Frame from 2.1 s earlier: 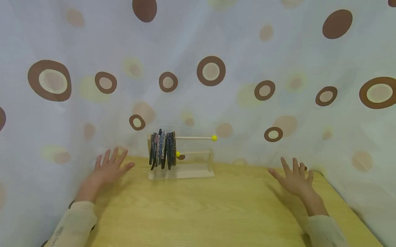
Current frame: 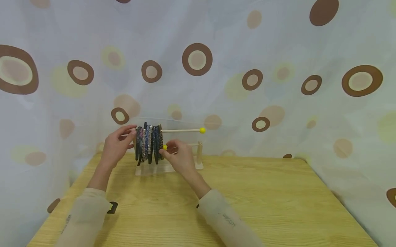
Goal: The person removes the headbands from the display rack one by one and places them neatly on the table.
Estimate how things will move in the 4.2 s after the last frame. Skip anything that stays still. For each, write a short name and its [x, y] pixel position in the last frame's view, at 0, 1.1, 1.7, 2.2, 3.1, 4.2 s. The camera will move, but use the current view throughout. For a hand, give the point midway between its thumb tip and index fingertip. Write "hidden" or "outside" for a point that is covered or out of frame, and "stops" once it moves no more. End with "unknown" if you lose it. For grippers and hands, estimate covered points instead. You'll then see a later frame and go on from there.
dark brown toothed headband: [161, 141] [164, 141] [169, 141] [171, 144] [166, 141] [180, 135]
black toothed headband: [158, 142] [161, 143] [166, 144] [166, 146] [163, 144] [172, 143]
right hand: [169, 148] [173, 148] [177, 143] [179, 144] [172, 149] [187, 139]

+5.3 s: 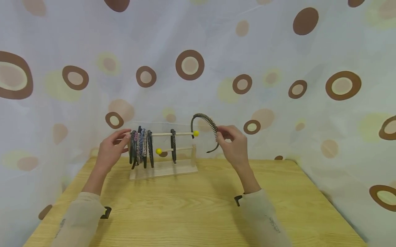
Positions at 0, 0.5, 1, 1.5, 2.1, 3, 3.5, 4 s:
dark brown toothed headband: [205, 132] [216, 127] [230, 127] [261, 159] [279, 169] [281, 170] [282, 172] [285, 173]
right hand: [221, 131] [237, 128] [253, 128] [276, 145] [291, 151] [293, 158] [292, 161] [293, 163]

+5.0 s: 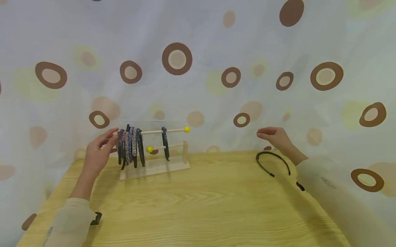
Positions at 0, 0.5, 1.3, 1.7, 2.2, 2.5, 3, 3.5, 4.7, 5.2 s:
black toothed headband: [165, 143] [165, 143] [165, 143] [164, 143] [164, 141] [165, 139] [167, 137] [165, 130] [178, 108] [182, 117]
right hand: [260, 132] [212, 125] [173, 133] [170, 133] [167, 134] [169, 136] [172, 137] [175, 135] [192, 121] [202, 123]

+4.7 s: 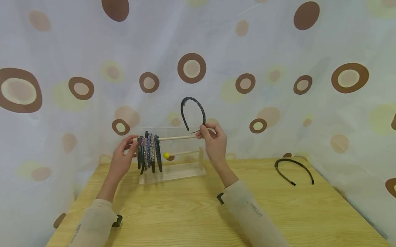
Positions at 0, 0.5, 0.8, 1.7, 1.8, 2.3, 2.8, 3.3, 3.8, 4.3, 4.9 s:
black toothed headband: [193, 115] [197, 123] [206, 132] [254, 156] [258, 158] [281, 177] [306, 189] [311, 192] [310, 192] [315, 197] [314, 197]
right hand: [206, 127] [216, 129] [227, 134] [272, 157] [277, 159] [299, 172] [324, 183] [329, 187] [325, 188] [329, 191] [327, 184]

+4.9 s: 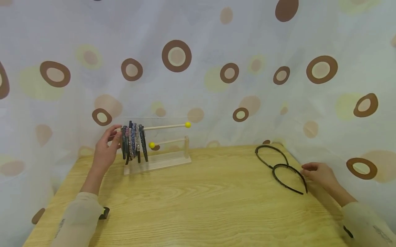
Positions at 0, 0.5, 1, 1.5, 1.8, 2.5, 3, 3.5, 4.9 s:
black toothed headband: [144, 143] [144, 143] [144, 143] [144, 143] [144, 143] [143, 143] [145, 142] [147, 141] [145, 132]
right hand: [300, 167] [258, 142] [202, 140] [164, 141] [151, 145] [150, 148] [155, 147] [159, 145] [155, 140]

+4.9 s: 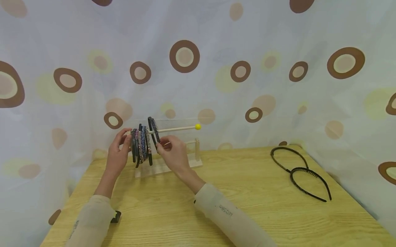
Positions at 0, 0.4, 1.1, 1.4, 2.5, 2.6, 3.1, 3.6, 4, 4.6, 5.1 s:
black toothed headband: [154, 134] [163, 123] [185, 112] [195, 107] [226, 120] [229, 123] [242, 140] [252, 155] [255, 156] [254, 159] [254, 160]
right hand: [164, 143] [173, 133] [195, 122] [206, 118] [243, 125] [246, 127] [259, 139] [269, 150] [271, 153] [270, 157] [271, 157]

